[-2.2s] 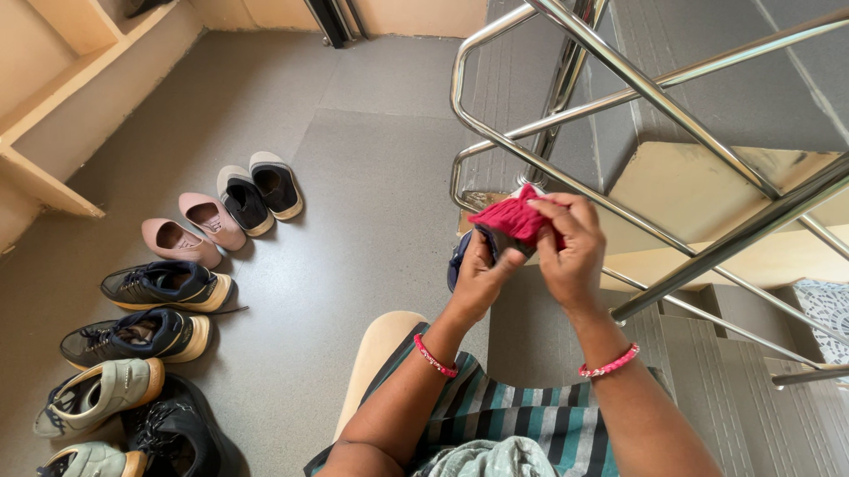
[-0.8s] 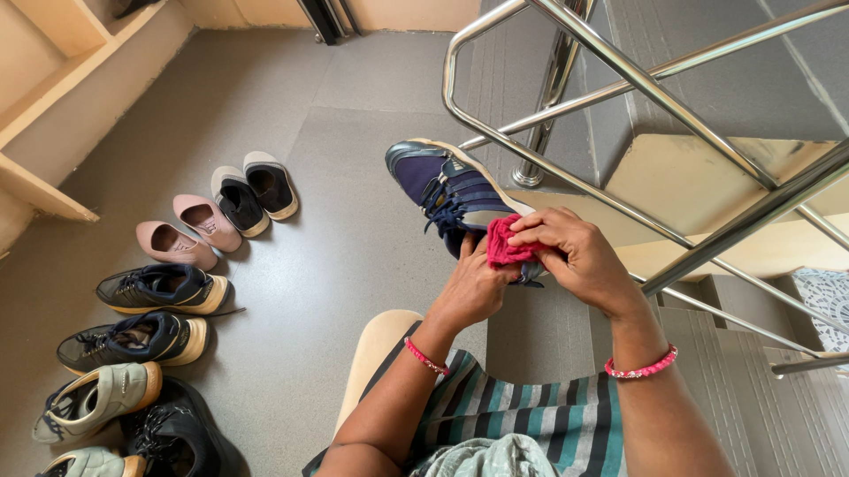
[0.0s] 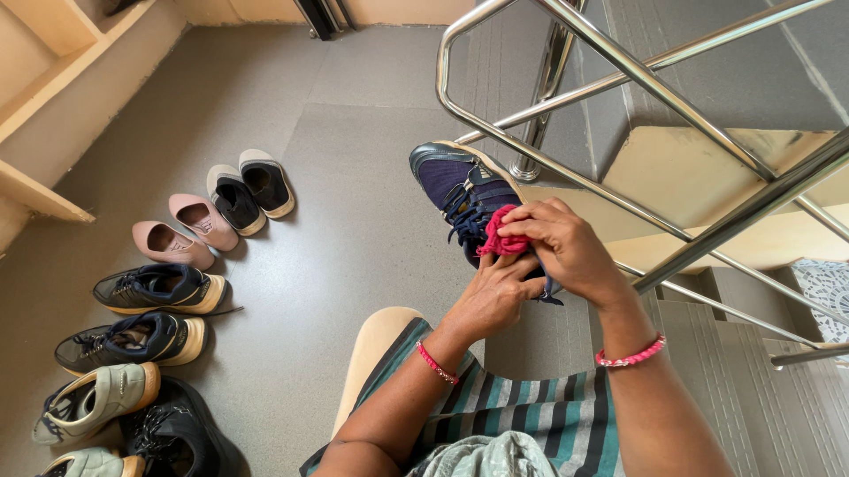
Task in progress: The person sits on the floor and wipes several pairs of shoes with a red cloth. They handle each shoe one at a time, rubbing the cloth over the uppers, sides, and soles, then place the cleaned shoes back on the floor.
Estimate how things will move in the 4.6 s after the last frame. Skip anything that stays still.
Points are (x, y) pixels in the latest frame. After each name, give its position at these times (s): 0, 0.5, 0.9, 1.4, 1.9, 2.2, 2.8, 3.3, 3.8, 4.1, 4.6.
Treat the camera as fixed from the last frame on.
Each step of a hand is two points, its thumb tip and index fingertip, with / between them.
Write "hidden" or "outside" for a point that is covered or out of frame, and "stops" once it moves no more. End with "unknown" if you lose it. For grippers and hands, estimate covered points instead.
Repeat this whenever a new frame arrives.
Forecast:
navy blue sneaker: (478, 203) (455, 197) (443, 200) (443, 202) (438, 200) (445, 201) (449, 209) (472, 228) (470, 226) (471, 226) (479, 251)
red cloth: (504, 232) (503, 226) (496, 244) (525, 227) (511, 226) (518, 224) (504, 223) (491, 218) (487, 239) (495, 230) (520, 238)
left hand: (521, 292)/(543, 289) (496, 275)/(513, 267) (485, 257)/(494, 237) (484, 266)/(504, 248) (483, 266)/(503, 252) (487, 268)/(509, 254) (487, 266)/(500, 248) (480, 244)/(478, 214) (464, 234)/(460, 209) (472, 243)/(468, 214) (490, 273)/(501, 256)
right hand: (531, 241)/(505, 229) (533, 244)/(507, 227) (528, 265)/(500, 249) (528, 222)/(533, 209) (521, 226)/(501, 205) (530, 225)/(509, 205) (523, 225)/(500, 205) (504, 238)/(487, 216) (501, 251)/(486, 238) (509, 243)/(494, 221) (535, 229)/(513, 212)

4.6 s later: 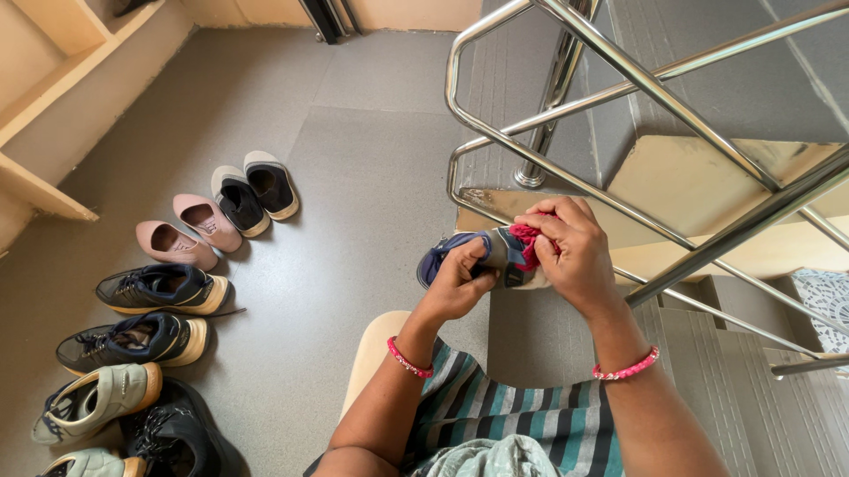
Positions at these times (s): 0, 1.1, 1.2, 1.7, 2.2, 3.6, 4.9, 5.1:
navy blue sneaker: (486, 256) (488, 246) (494, 249) (492, 234) (464, 224) (493, 212) (456, 176) (444, 181)
red cloth: (527, 244) (529, 220) (531, 224) (529, 212) (496, 231) hidden (499, 210) (498, 206)
left hand: (496, 278)/(507, 261) (485, 266)/(491, 249) (485, 268)/(488, 253) (482, 252)/(491, 231) (459, 239)/(458, 214) (485, 248)/(500, 233) (407, 205)/(480, 183) (408, 215)/(480, 193)
right hand: (542, 235)/(521, 218) (549, 231)/(527, 220) (540, 229)/(524, 215) (507, 253)/(516, 210) (498, 249)/(494, 238) (550, 243)/(511, 240) (509, 229)/(499, 212) (505, 226)/(497, 211)

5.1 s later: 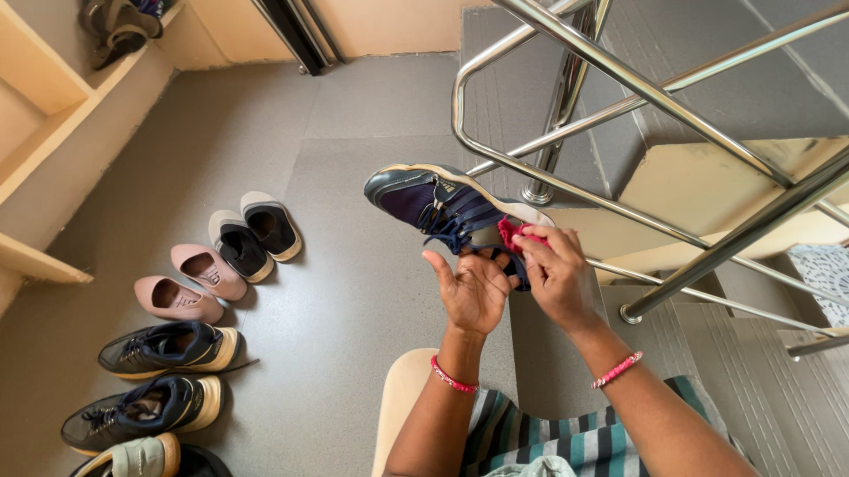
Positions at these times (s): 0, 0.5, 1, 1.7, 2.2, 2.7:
red cloth: (515, 233) (512, 235) (514, 234) (499, 247) (496, 246) (506, 238)
left hand: (420, 251)/(495, 221) (424, 267)/(491, 242) (420, 274)/(490, 244) (422, 276)/(488, 248) (425, 279)/(491, 245) (419, 282)/(487, 248)
right hand: (525, 253)/(515, 239) (513, 245)/(509, 231) (516, 244)/(513, 230) (496, 255)/(494, 241) (497, 250)/(494, 239) (504, 249)/(499, 238)

